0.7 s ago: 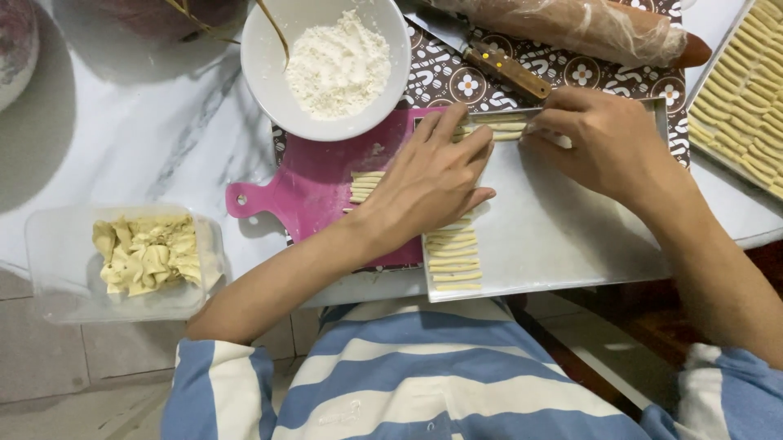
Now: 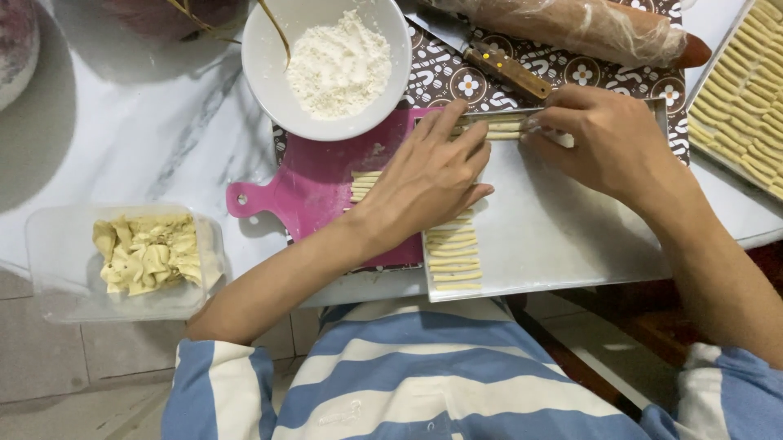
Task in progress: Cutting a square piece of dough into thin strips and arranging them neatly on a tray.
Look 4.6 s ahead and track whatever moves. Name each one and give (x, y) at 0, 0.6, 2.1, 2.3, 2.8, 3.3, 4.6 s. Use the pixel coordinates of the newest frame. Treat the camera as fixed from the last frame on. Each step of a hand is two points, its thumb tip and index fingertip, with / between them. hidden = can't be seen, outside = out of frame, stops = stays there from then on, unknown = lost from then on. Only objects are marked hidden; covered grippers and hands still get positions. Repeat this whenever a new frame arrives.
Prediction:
thin dough strip: hidden hidden hidden hidden hidden (506, 165) (502, 143)
left hand: (491, 188)/(479, 146) (486, 186)/(474, 142) (361, 184)/(361, 172) (394, 192)/(401, 185) (481, 164)/(489, 171) (484, 198)/(486, 177) (493, 203)/(462, 169)
right hand: (531, 133)/(534, 126) (530, 132)/(538, 123) (430, 203)/(427, 185) (417, 222)/(405, 171) (505, 185)/(509, 172) (527, 169)/(526, 149) (524, 145)/(534, 139)

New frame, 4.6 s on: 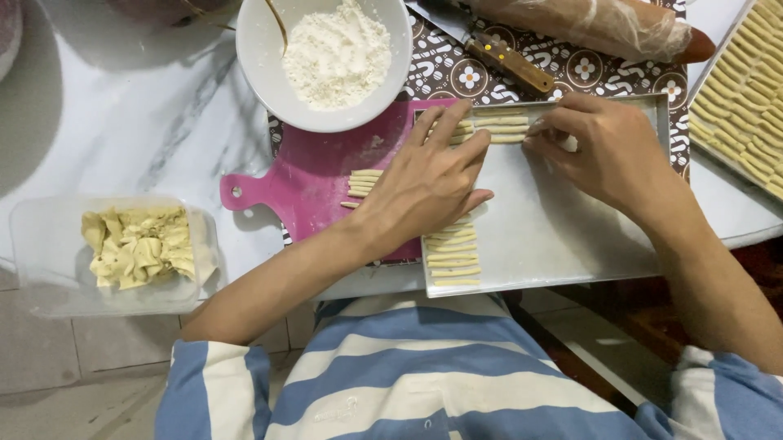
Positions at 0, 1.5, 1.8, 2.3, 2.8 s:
left hand: (493, 199)/(462, 164) (476, 170)/(461, 146) (430, 168)/(418, 153) (357, 185)/(351, 168) (356, 181)/(349, 184)
right hand: (526, 141)/(536, 134) (533, 144)/(548, 136) (546, 139)/(559, 135) (515, 183)/(524, 178) (435, 229)/(451, 227)

